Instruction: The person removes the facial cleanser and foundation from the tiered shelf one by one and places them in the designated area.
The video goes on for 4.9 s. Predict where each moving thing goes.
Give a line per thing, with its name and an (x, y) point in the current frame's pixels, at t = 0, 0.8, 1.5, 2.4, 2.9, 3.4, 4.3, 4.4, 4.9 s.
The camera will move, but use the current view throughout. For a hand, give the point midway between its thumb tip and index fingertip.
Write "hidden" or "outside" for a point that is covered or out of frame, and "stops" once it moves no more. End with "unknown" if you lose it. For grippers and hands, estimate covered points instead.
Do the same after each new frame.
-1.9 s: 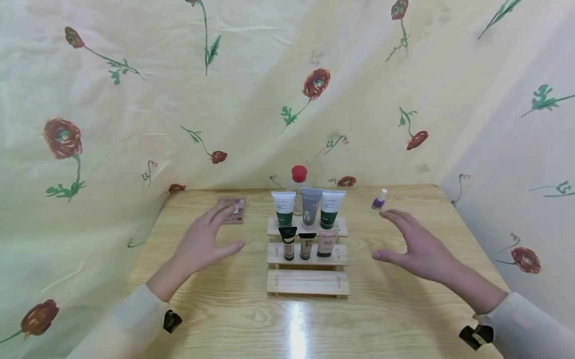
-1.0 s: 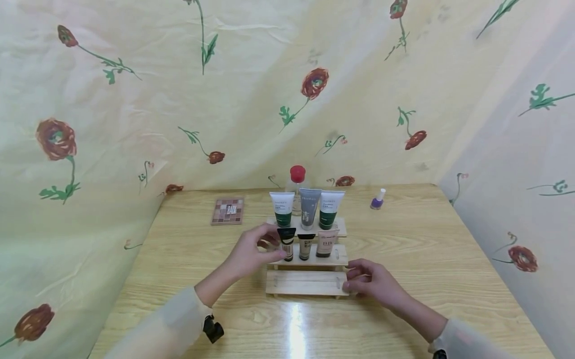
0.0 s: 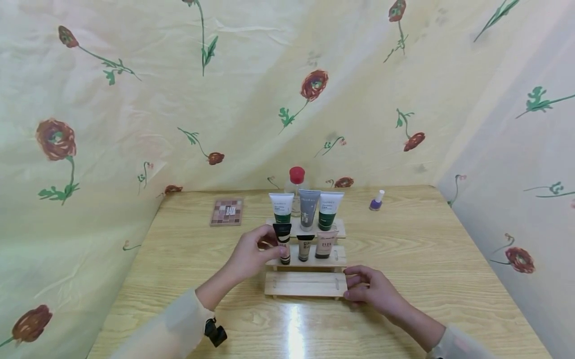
black and beige foundation tube with striped cap: (284, 242) (241, 241) (247, 247) (246, 257) stops
small tan foundation tube with black cap: (304, 248) (304, 248) (304, 248) (304, 248) (304, 248) (304, 248) (291, 243) (283, 242) (235, 238)
left hand: (294, 245) (249, 234) (254, 242) (254, 238) (290, 239) (309, 242) (298, 240) (290, 238) (245, 232)

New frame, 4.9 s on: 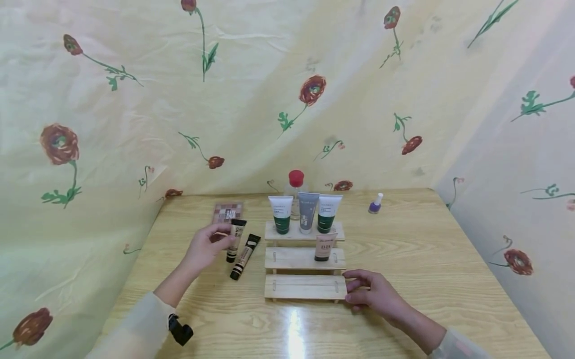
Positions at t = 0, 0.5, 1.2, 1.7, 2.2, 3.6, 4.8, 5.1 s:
small tan foundation tube with black cap: (234, 240) (223, 252) (223, 259) stops
pink BB cream tube: (324, 247) (324, 247) (324, 247) (324, 247) (324, 247) (320, 250) (202, 248) (201, 256)
left hand: (244, 234) (233, 244) (233, 251) (231, 245) (274, 239) (328, 248) (210, 237) (209, 247)

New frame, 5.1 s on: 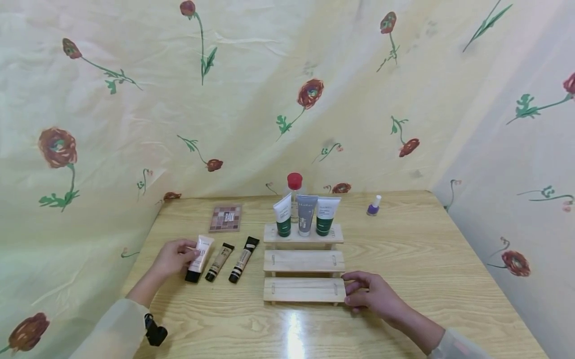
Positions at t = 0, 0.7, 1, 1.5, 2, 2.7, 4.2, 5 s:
white and green cleanser tube: (283, 215) (283, 215) (283, 215) (283, 215) (283, 216) (282, 216) (222, 311) (221, 314)
left hand: (207, 250) (207, 253) (207, 254) (244, 223) (291, 218) (290, 215) (230, 298) (230, 304)

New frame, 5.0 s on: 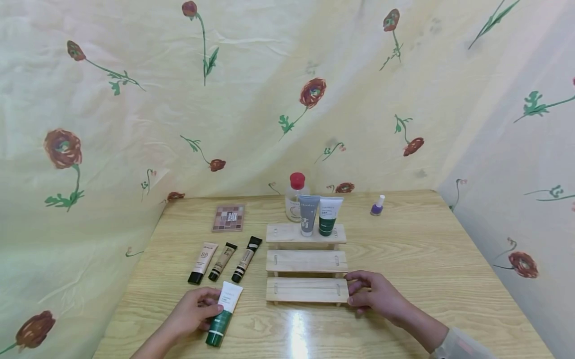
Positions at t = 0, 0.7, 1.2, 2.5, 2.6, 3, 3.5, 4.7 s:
gray cleanser tube: (308, 214) (308, 214) (308, 214) (306, 216) (301, 216) (270, 231) (225, 271) (196, 319)
left hand: (233, 302) (245, 263) (296, 216) (312, 212) (308, 212) (278, 226) (235, 265) (210, 305)

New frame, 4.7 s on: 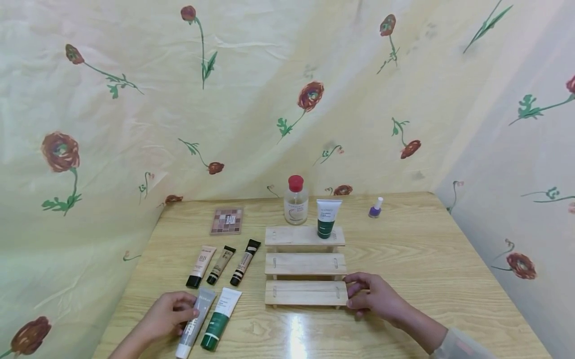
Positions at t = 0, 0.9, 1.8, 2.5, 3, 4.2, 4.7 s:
white and green cleanser tube: (327, 218) (327, 218) (327, 218) (328, 218) (313, 211) (199, 278) (176, 312)
left hand: (208, 309) (216, 266) (322, 210) (334, 216) (320, 208) (208, 267) (186, 298)

